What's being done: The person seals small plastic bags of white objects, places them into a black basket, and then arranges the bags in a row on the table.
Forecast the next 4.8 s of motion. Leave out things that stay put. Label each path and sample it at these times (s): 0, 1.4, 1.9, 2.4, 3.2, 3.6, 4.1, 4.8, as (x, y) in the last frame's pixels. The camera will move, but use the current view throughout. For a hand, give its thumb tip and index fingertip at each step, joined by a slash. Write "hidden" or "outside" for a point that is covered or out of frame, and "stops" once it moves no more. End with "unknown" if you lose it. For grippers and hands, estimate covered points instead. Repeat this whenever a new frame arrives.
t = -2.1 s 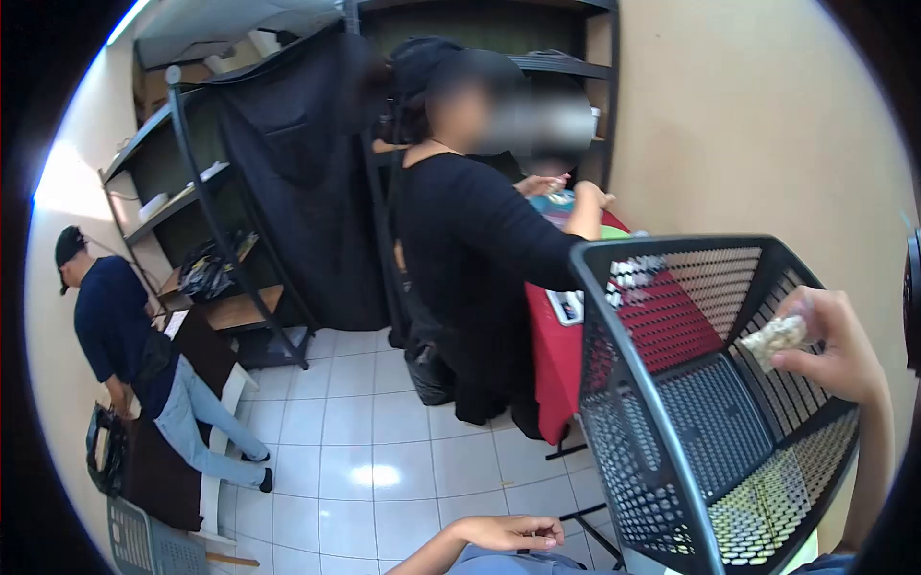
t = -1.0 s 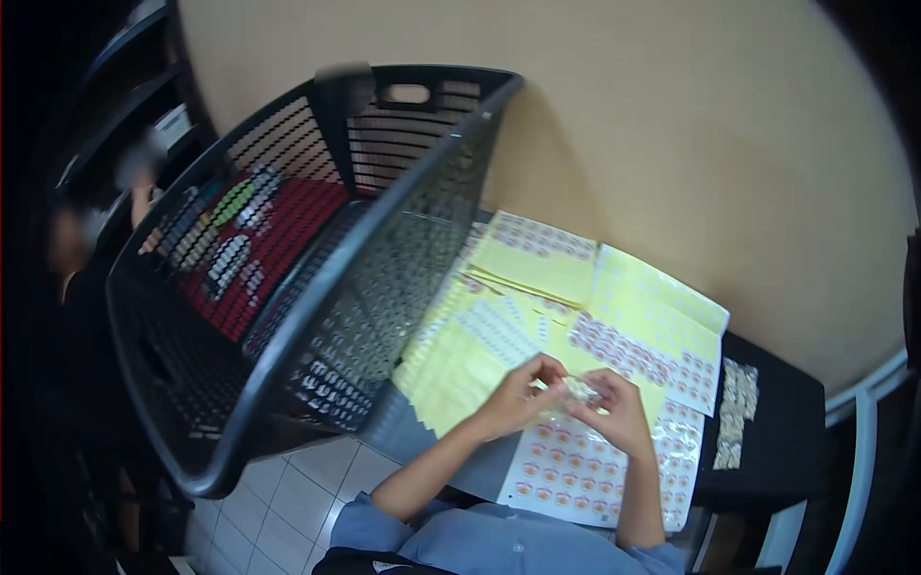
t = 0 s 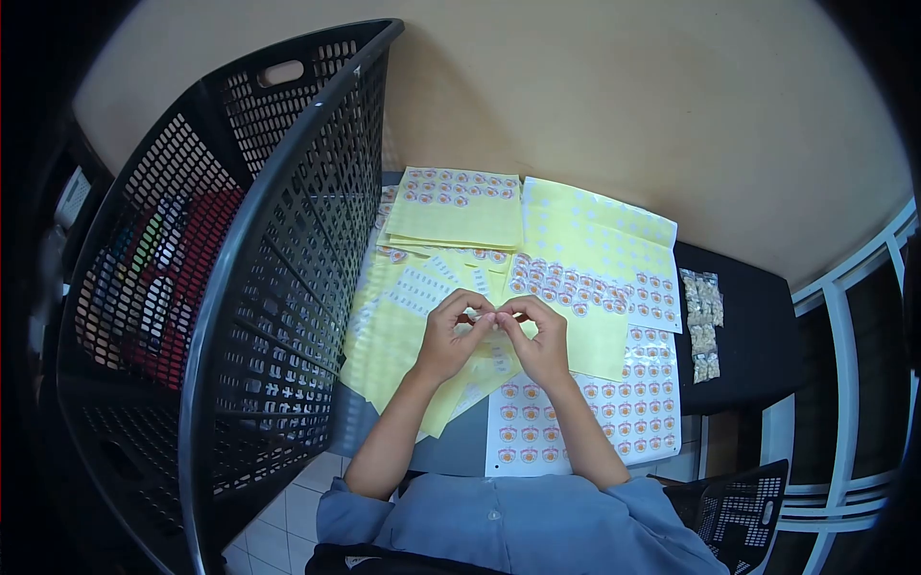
small clear bag of white pieces: (492, 323) (484, 326) (469, 317) (419, 295) (441, 300) (443, 303) (454, 295) (463, 282)
small white label sticker: hidden hidden hidden hidden hidden hidden (488, 313) (457, 296)
left hand: (488, 316)/(488, 311) (482, 317)/(467, 271) (458, 303)/(462, 296) (401, 275)/(408, 274) (424, 280)/(434, 279) (425, 280)/(434, 279) (442, 286)/(440, 276) (470, 301)/(457, 283)
right hand: (504, 315)/(504, 311) (491, 319)/(492, 315) (479, 309)/(479, 301) (471, 355)/(483, 325) (471, 352)/(479, 339) (473, 349)/(479, 343) (493, 314)/(495, 311) (468, 296)/(472, 288)

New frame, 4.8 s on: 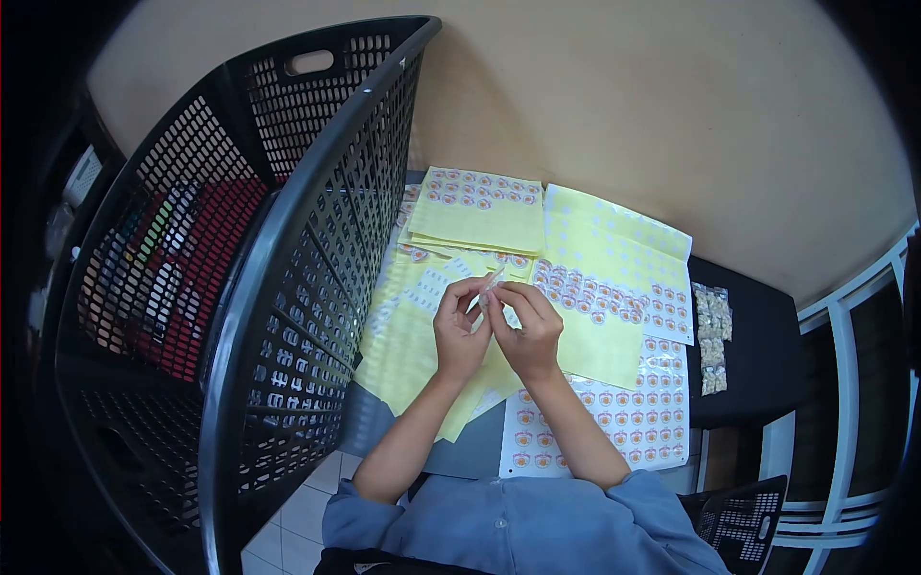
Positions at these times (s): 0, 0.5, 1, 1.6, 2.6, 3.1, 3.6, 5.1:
small clear bag of white pieces: (491, 285) (483, 284) (483, 295) (518, 317) (751, 366) (731, 349) stops
left hand: (496, 304)/(484, 285) (493, 304)/(480, 281) (495, 305)/(484, 279) (511, 321)/(509, 306) (527, 343)/(535, 328) (412, 399)/(406, 387) (422, 411)/(413, 404) (317, 476)/(312, 454)
right hand: (495, 299)/(500, 291) (485, 310)/(488, 289) (493, 313)/(500, 285) (526, 313)/(538, 293) (753, 365)/(751, 366) (735, 342)/(735, 343) (753, 307)/(758, 313) (263, 337)/(244, 329)

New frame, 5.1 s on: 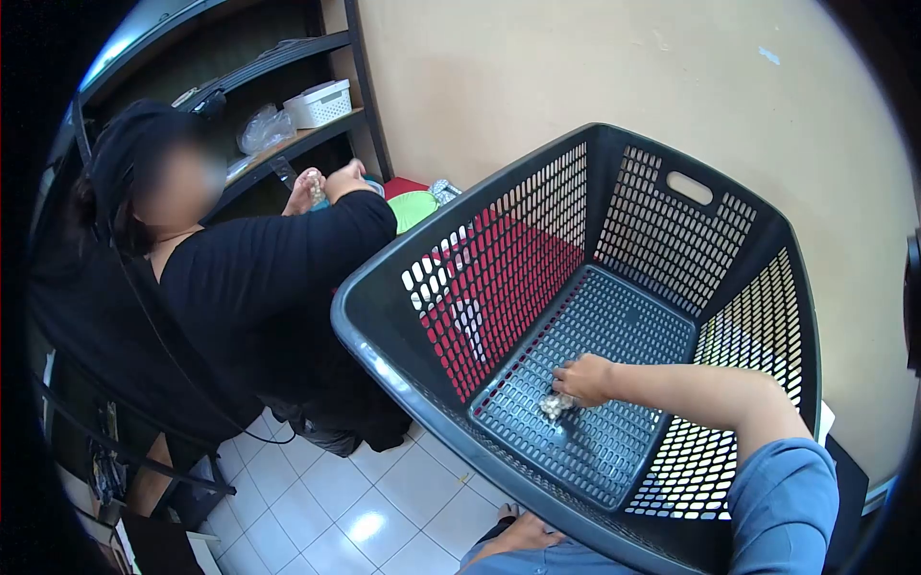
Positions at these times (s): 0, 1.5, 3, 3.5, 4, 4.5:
small clear bag of white pieces: (555, 405) (794, 451) (762, 464) stops
left hand: (567, 531)/(571, 512) (783, 461)/(785, 451) (766, 453)/(766, 450) stops
right hand: (584, 400)/(561, 384) (799, 463)/(806, 440) (769, 454)/(769, 453) stops

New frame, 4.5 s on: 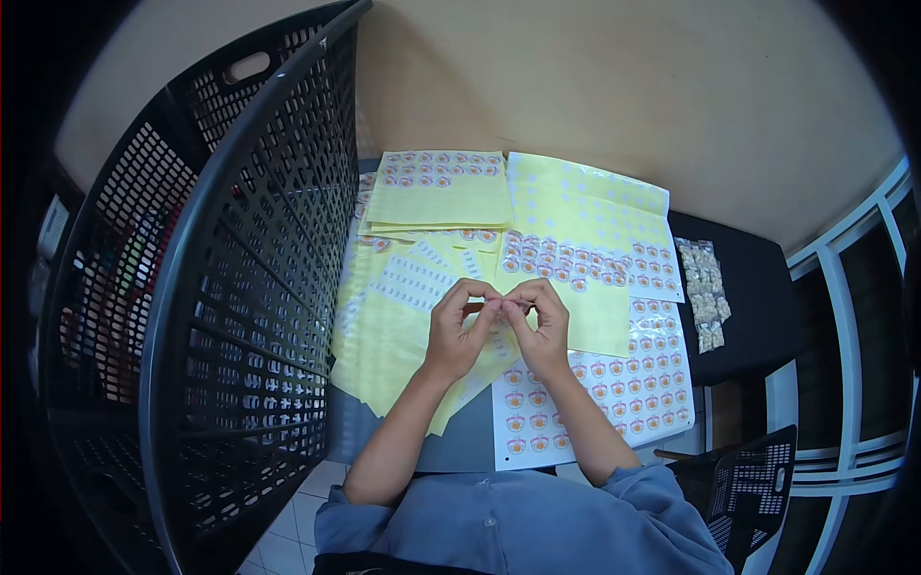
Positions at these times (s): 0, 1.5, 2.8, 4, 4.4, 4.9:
small clear bag of white pieces: (501, 315) (414, 279) (447, 268) (512, 305) (602, 325) (750, 325)
small white label sticker: hidden hidden (441, 280) (513, 296) (616, 310) (750, 318)
left hand: (497, 303)/(494, 298) (386, 261)/(391, 259) (429, 281)/(434, 283) (499, 295)/(478, 269) (607, 311)/(585, 275) (593, 321)/(577, 285)
right hand: (505, 304)/(508, 301) (460, 337)/(464, 322) (447, 291)/(451, 282) (520, 302)/(538, 270) (626, 312)/(641, 282) (755, 319)/(752, 317)

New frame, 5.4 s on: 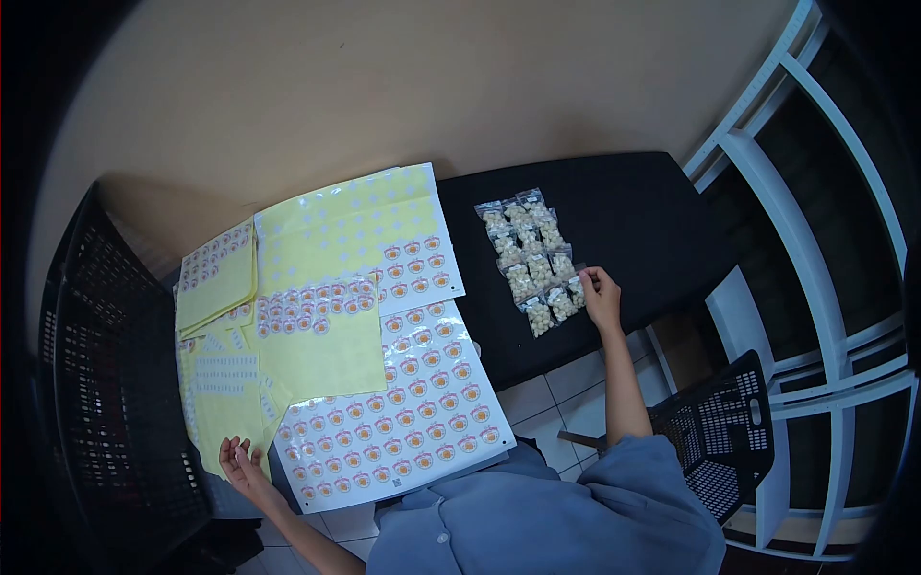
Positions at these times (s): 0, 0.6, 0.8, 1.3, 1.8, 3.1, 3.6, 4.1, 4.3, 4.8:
small clear bag of white pieces: hidden hidden hidden hidden (177, 485) (140, 504) hidden (159, 427) (202, 405) (212, 386)
left hand: (235, 449)/(227, 438) (245, 448)/(237, 442) (243, 455)/(230, 449) (218, 535)/(209, 532) (212, 541)/(205, 532) (210, 525)/(205, 529) (242, 537)/(228, 526) (192, 438)/(164, 404) (233, 403)/(231, 373) (239, 385)/(234, 369)
right hand: (583, 274)/(584, 276) (586, 273)/(590, 270) (590, 271)/(606, 259) (113, 343)/(94, 325) (93, 482)/(88, 473) (143, 487)/(147, 489) unknown

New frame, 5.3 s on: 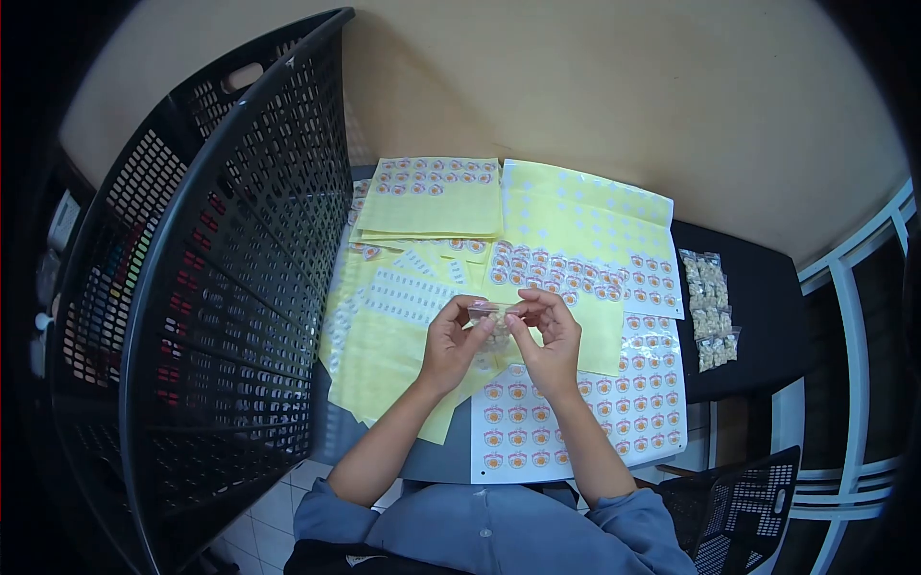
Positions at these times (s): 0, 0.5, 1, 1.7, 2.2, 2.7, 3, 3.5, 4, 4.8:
small clear bag of white pieces: (497, 322) (495, 331) (496, 330) (494, 331) (497, 329) (502, 321) (505, 326) (502, 328) (497, 320) (395, 293)
left hand: (490, 321)/(487, 310) (490, 322)/(490, 314) (489, 321)/(489, 314) (487, 323)/(485, 320) (489, 322)/(486, 316) (478, 316)/(477, 311) (485, 318)/(482, 315) (487, 322)/(484, 317) (477, 315)/(473, 314) (367, 270)/(377, 267)
right hand: (509, 318)/(519, 291) (501, 320)/(501, 315) (502, 318)/(503, 313) (498, 322)/(500, 320) (502, 323)/(502, 315) (515, 315)/(517, 312) (506, 321)/(511, 315) (501, 325)/(504, 320) (513, 317)/(516, 311) (481, 329)/(488, 297)

